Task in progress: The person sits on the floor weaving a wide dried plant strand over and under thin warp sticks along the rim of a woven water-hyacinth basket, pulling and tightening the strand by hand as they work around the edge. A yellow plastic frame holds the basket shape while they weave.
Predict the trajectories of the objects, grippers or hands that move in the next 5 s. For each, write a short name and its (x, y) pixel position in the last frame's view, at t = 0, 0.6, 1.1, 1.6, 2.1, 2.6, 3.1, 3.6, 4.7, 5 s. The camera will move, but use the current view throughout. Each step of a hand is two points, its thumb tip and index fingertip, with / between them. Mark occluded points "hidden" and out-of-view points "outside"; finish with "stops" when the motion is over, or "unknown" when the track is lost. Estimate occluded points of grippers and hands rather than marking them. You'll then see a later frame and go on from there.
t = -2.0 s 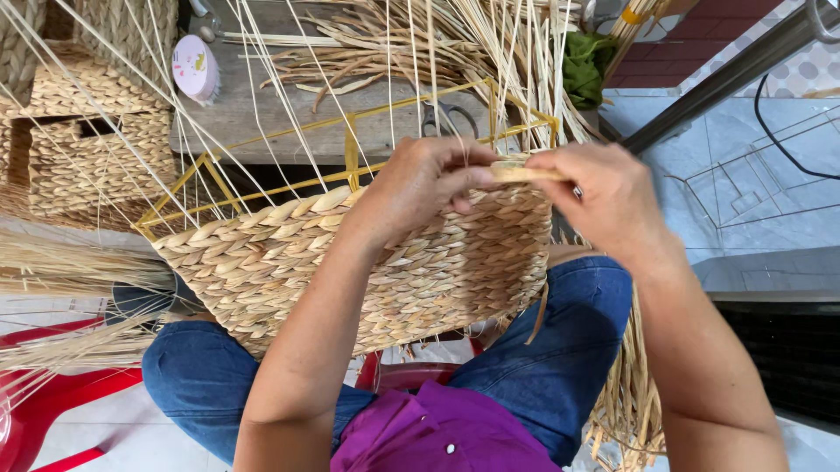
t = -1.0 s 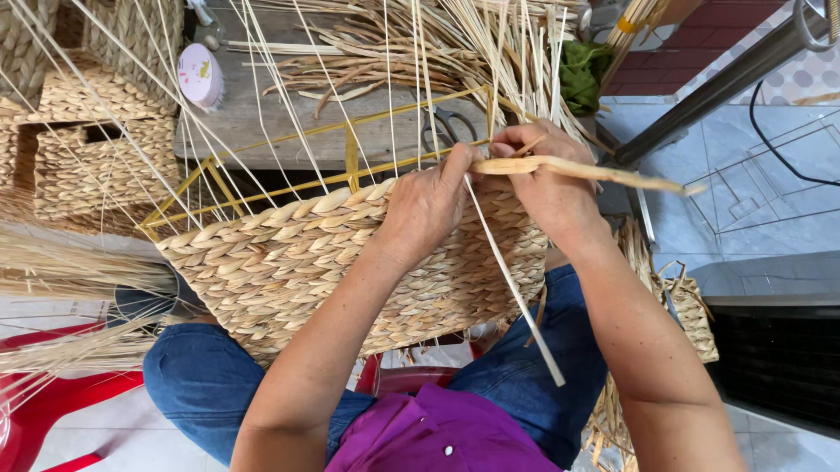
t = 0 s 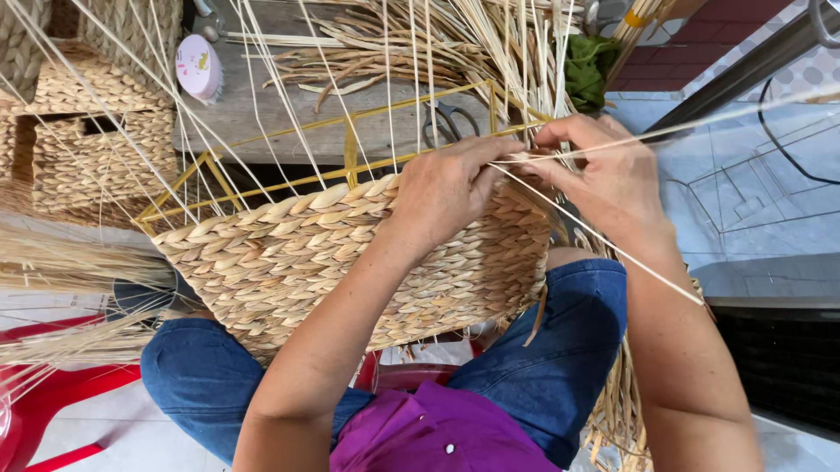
long wide dried plant strand: (528, 197) (511, 181) (527, 187) (664, 87) (657, 112) (665, 125) (560, 156) (567, 153) (561, 107) (596, 88)
shorter dried plant strand with brown tip: (538, 160) (547, 145) (566, 152) (694, 157) (530, 163) (561, 199) (559, 196) (566, 194) hidden hidden
left hand: (500, 166)/(512, 148) (495, 153)/(480, 133) (498, 146)/(498, 138) (503, 150)/(489, 138) (491, 153)/(491, 141) (508, 146)/(500, 140) (524, 144)/(530, 137) (513, 157)/(504, 133) (512, 144)/(505, 130) (506, 157)/(512, 139)
right hand: (532, 162)/(546, 139) (550, 148)/(571, 142) (542, 203)/(550, 188) (546, 158)/(547, 146) (554, 116)/(549, 110) (618, 128)/(594, 103) (579, 163)/(586, 152) (578, 156)/(590, 153) (557, 159)/(555, 134) (529, 141)/(531, 111)

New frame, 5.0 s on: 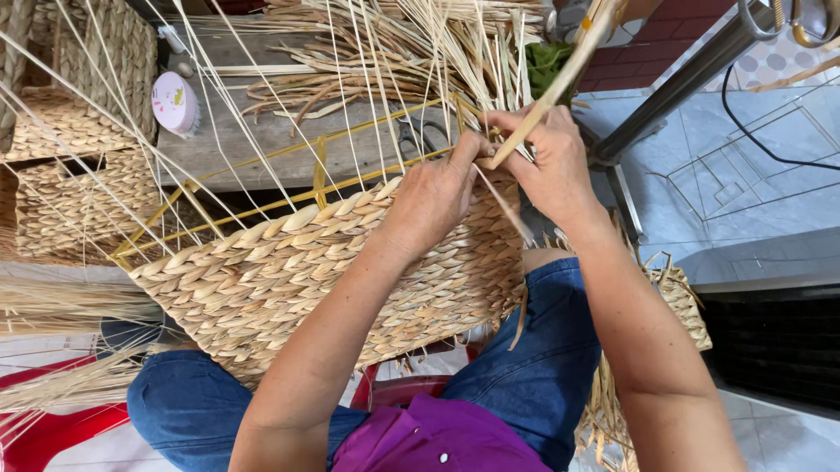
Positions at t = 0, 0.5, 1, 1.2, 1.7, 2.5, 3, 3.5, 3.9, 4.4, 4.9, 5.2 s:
long wide dried plant strand: (551, 94) (586, 120) (526, 154) (516, 153) (518, 190) (646, 132) (569, 177) (573, 157) (574, 176) (569, 160) (542, 163) (501, 147)
shorter dried plant strand with brown tip: hidden (532, 196) (528, 198) (526, 198) (539, 150) (542, 193) (527, 209) (530, 208) (532, 207) (525, 215) (517, 222) (522, 204)
thin pale warp stick: (504, 206) (653, 134) (579, 130) (556, 83) hidden hidden hidden hidden hidden hidden hidden hidden
thin pale warp stick: hidden hidden hidden hidden hidden (474, 249) (451, 319) (528, 295) (492, 317) (515, 257) (452, 310) (439, 270)
left hand: (474, 166)/(477, 148) (491, 147)/(481, 140) (497, 150)/(507, 135) (473, 147)/(474, 124) (497, 149)/(487, 130) (504, 182)/(498, 166) (496, 195)/(495, 173) (497, 187)/(489, 174) (494, 197)/(490, 181) (490, 189)/(494, 154) (490, 219)/(486, 186) (494, 214)/(491, 174)
right hand: (494, 149)/(492, 121) (555, 149)/(546, 142) (518, 155)/(533, 139) (519, 150)/(533, 141) (533, 205)/(541, 189) (750, 65)/(762, 66) (502, 157)/(507, 147) (508, 128)/(502, 117) (516, 131)/(511, 136) (505, 134)/(507, 126) (505, 130)/(507, 118) (524, 102)/(519, 91)

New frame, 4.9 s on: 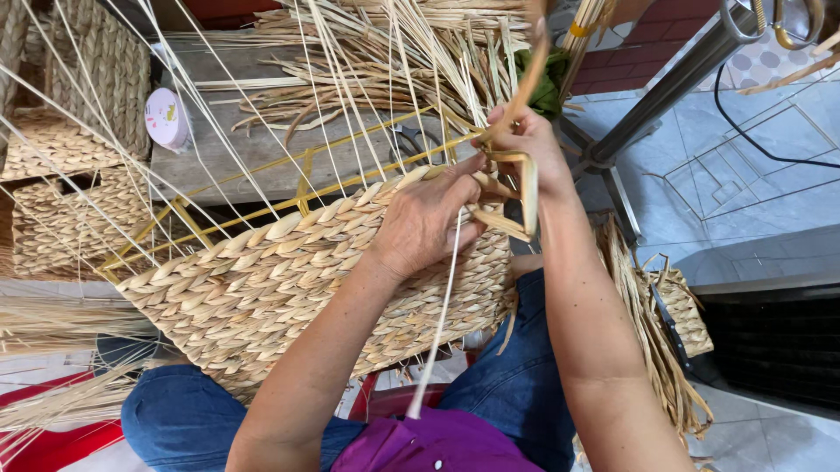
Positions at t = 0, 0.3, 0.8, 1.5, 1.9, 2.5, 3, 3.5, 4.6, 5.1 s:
long wide dried plant strand: (528, 164) (490, 150) (508, 129) (573, 101) (583, 126) (569, 92) (596, 94) (593, 108) (409, 278) (465, 292)
shorter dried plant strand with brown tip: (503, 224) (507, 205) (505, 222) (518, 218) (524, 216) (535, 199) (535, 199) (542, 192) hidden hidden
thin pale warp stick: (441, 315) (427, 274) (400, 268) (414, 170) (425, 162) hidden hidden hidden hidden hidden
left hand: (477, 222)/(470, 188) (481, 216)/(477, 177) (482, 196)/(465, 173) (487, 178)/(476, 153) (486, 181)/(469, 158) (482, 168)/(467, 151) (455, 151)/(450, 117) (492, 146)/(491, 124) (472, 226)/(483, 196) (469, 183)/(474, 144)
right hand: (491, 133)/(493, 121) (510, 105)/(504, 94) (545, 78)/(529, 74) (666, 65)/(613, 65) (668, 69)/(644, 77) (522, 101)/(509, 111) (572, 87)/(561, 97) (528, 142)/(518, 127) (497, 144)/(503, 120) (500, 146)/(496, 129)

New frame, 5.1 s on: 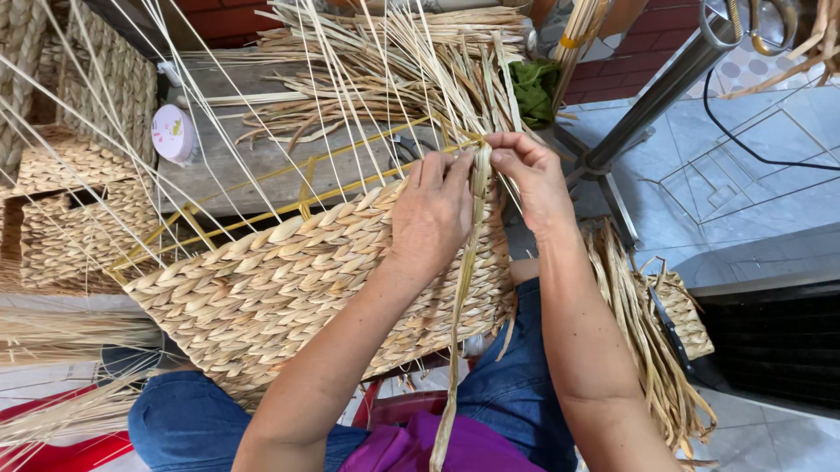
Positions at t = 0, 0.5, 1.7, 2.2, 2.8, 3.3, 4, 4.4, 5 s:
long wide dried plant strand: (462, 295) (470, 296) (472, 291) (468, 290) (490, 290) (493, 292) (497, 290) (472, 291) (322, 208)
shorter dried plant strand with brown tip: hidden hidden hidden hidden hidden hidden (462, 167) (440, 173) (430, 211)
left hand: (463, 189)/(467, 151) (463, 197)/(470, 154) (463, 161)/(464, 145) (469, 152)/(458, 151) (478, 148)/(468, 157) (484, 157)/(470, 163) (454, 185)/(443, 176) (421, 207)/(435, 182) (453, 140)/(458, 124)
right hand: (493, 156)/(489, 140) (494, 162)/(482, 145) (494, 158)/(469, 144) (489, 160)/(478, 152) (493, 157)/(483, 153) (493, 158)/(483, 153) (493, 156)/(486, 150) (494, 167)/(479, 148) (478, 138)/(477, 123)

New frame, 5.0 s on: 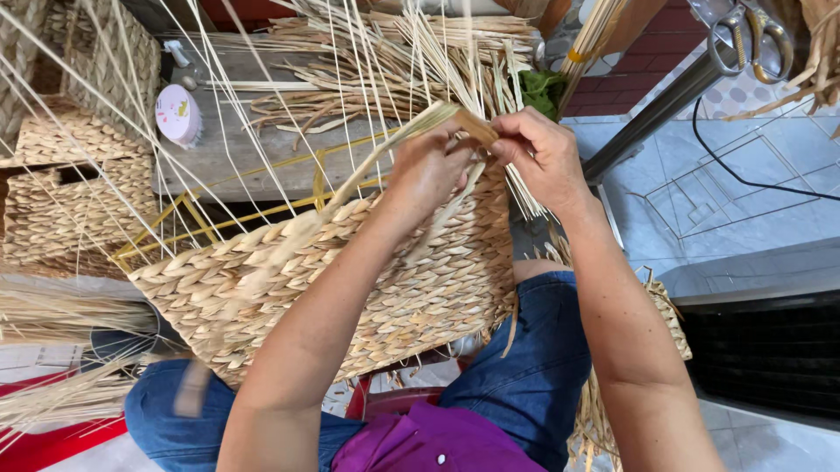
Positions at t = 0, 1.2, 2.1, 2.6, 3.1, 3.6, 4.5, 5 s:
long wide dried plant strand: (335, 203) (305, 295) (298, 264) (298, 299) (306, 296) (293, 299) (287, 246) (303, 262)
shorter dried plant strand with brown tip: (446, 214) (448, 211) hidden hidden (469, 212) (428, 171) hidden hidden
left hand: (472, 144)/(477, 129) (422, 202)/(412, 195) (455, 171)/(442, 164) (449, 145)/(452, 144) (455, 173)/(455, 155) (395, 191)/(390, 183) (422, 171)/(418, 166) (429, 170)/(430, 171)
right hand: (496, 144)/(496, 130) (485, 145)/(493, 137) (472, 151)/(474, 140) (478, 141)/(478, 131) (470, 141)/(469, 132) (467, 148)/(471, 141) (457, 162)/(450, 146) (458, 154)/(455, 148)

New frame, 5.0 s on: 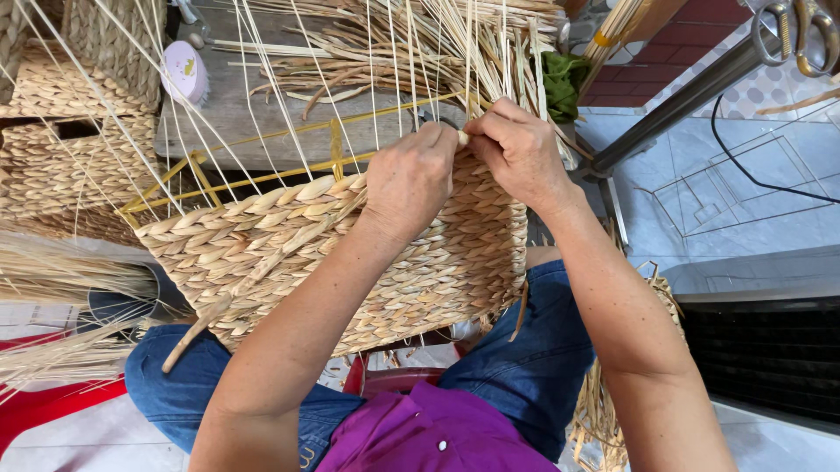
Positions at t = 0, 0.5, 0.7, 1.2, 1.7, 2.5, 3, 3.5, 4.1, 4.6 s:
long wide dried plant strand: (312, 233) (292, 155) (299, 134) (315, 183) (278, 193) (299, 240) (294, 248) (298, 259) (414, 196) (426, 182)
shorter dried plant strand with brown tip: hidden hidden hidden hidden hidden hidden (442, 135) (466, 108) (430, 144) hidden
left hand: (446, 149)/(447, 150) (477, 185)/(464, 179) (446, 140)/(448, 127) (440, 89)/(462, 109) (429, 148)/(403, 95) (452, 195)/(439, 163) (431, 145)/(426, 128) (453, 129)/(450, 119) (416, 156)/(409, 144) (422, 194)/(413, 156)
right hand: (476, 135)/(474, 129) (479, 131)/(481, 119) (486, 126)/(487, 115) (490, 120)/(487, 110) (476, 125)/(467, 115) (478, 132)/(481, 113) (461, 138)/(462, 125) (470, 129)/(470, 118) (452, 140)/(454, 129) (448, 133)/(459, 124)

